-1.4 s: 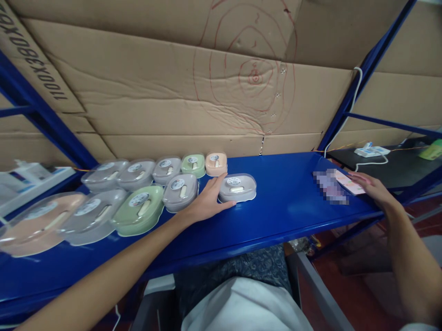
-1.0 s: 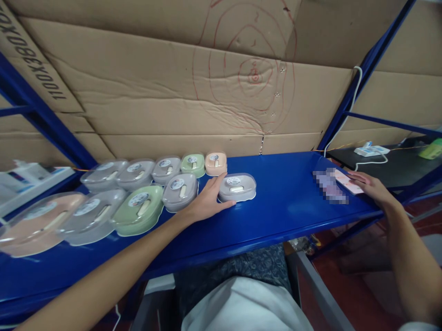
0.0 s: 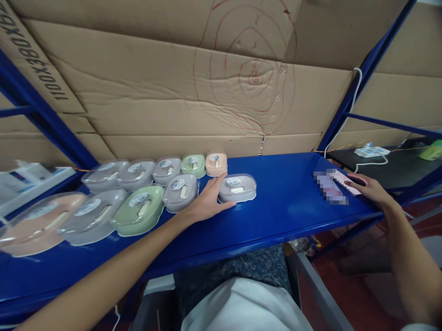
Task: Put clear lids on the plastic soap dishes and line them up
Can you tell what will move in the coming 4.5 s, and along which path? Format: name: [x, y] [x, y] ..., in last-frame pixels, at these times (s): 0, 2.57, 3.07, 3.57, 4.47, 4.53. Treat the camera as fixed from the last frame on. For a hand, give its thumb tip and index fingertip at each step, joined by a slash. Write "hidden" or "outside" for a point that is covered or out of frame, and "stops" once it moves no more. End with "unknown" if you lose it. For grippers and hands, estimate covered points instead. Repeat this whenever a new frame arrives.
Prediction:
smartphone with purple screen: [330, 188] [329, 187] [318, 178] [305, 163] stops
right hand: [345, 182]/[346, 176] [330, 190]/[343, 178] [317, 185]/[329, 172] [303, 168]/[314, 160] [240, 204]/[228, 174] [238, 204]/[227, 176]

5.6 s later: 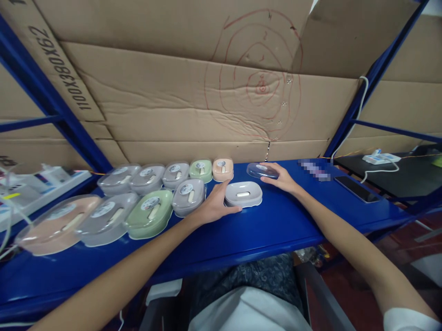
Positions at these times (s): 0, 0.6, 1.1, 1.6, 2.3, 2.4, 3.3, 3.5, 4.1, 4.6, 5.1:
gray soap dish tray: [244, 194] [244, 194] [240, 195] [252, 170] [251, 172] [247, 179] [240, 195] stops
clear lid with sticker: [262, 171] [260, 175] [257, 180] [257, 180] [257, 180] [257, 180] [257, 180] [257, 180] [261, 174] [240, 194] [239, 195]
right hand: [260, 179]/[259, 165] [260, 183]/[260, 165] [242, 209]/[234, 189] [259, 169]/[251, 170] [257, 176]/[251, 171] [251, 186]/[246, 176] [241, 210]/[236, 192] [253, 185]/[246, 171] [260, 177]/[256, 166] [243, 204]/[235, 186] [242, 206]/[234, 188]

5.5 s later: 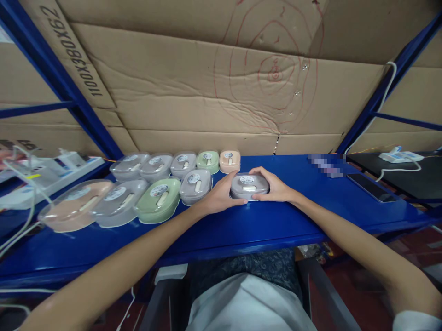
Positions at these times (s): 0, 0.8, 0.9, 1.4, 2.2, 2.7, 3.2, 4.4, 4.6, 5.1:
gray soap dish tray: [249, 189] [263, 182] [273, 177] [297, 159] [296, 158] [297, 158] [303, 161] stops
clear lid with sticker: [249, 183] [263, 176] [273, 172] [297, 154] [297, 154] [297, 154] [303, 156] stops
peach soap dish tray: [229, 163] [229, 163] [229, 163] [229, 163] [229, 163] [229, 163] [229, 163] [250, 194] stops
clear lid with sticker: [229, 158] [229, 158] [229, 158] [229, 158] [229, 158] [229, 158] [229, 158] [251, 190] [252, 188] [259, 170]
left hand: [248, 202]/[242, 171] [249, 200]/[241, 171] [249, 199]/[241, 171] [248, 196]/[240, 173] [247, 196]/[240, 173] [247, 197]/[240, 173] [241, 182]/[239, 166] [251, 208]/[248, 171] [250, 207]/[247, 169] [250, 209]/[250, 183]
right hand: [253, 199]/[250, 175] [263, 192]/[268, 176] [271, 184]/[280, 172] [291, 159]/[306, 155] [292, 158]/[307, 153] [295, 158]/[308, 154] [240, 176]/[240, 154] [252, 210]/[241, 184] [253, 206]/[242, 182] [257, 180]/[253, 165]

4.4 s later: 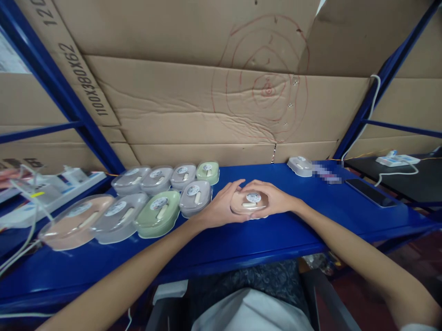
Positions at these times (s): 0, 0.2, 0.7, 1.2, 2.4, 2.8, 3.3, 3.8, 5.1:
peach soap dish tray: [249, 204] [250, 204] [251, 204] [251, 204] [250, 203] [250, 201] [265, 174] [269, 170] [248, 203]
clear lid with sticker: [250, 200] [251, 198] [257, 179] [254, 182] [251, 188] stops
cream soap dish base: hidden hidden hidden hidden hidden [255, 215] [250, 207] [249, 207] hidden
left hand: [250, 219]/[246, 181] [249, 217]/[245, 179] [250, 219]/[249, 192] [250, 222]/[250, 193] [251, 223]/[241, 181] [251, 224]/[240, 178] [250, 224]/[241, 178] [245, 221]/[241, 177] [247, 221]/[245, 189]
right hand: [252, 220]/[240, 194] [252, 216]/[240, 192] [257, 189]/[252, 174] [254, 188]/[247, 174] [246, 219]/[241, 197] [248, 212]/[243, 194] [275, 161]/[260, 167] [282, 155]/[262, 166] [247, 217]/[242, 203]

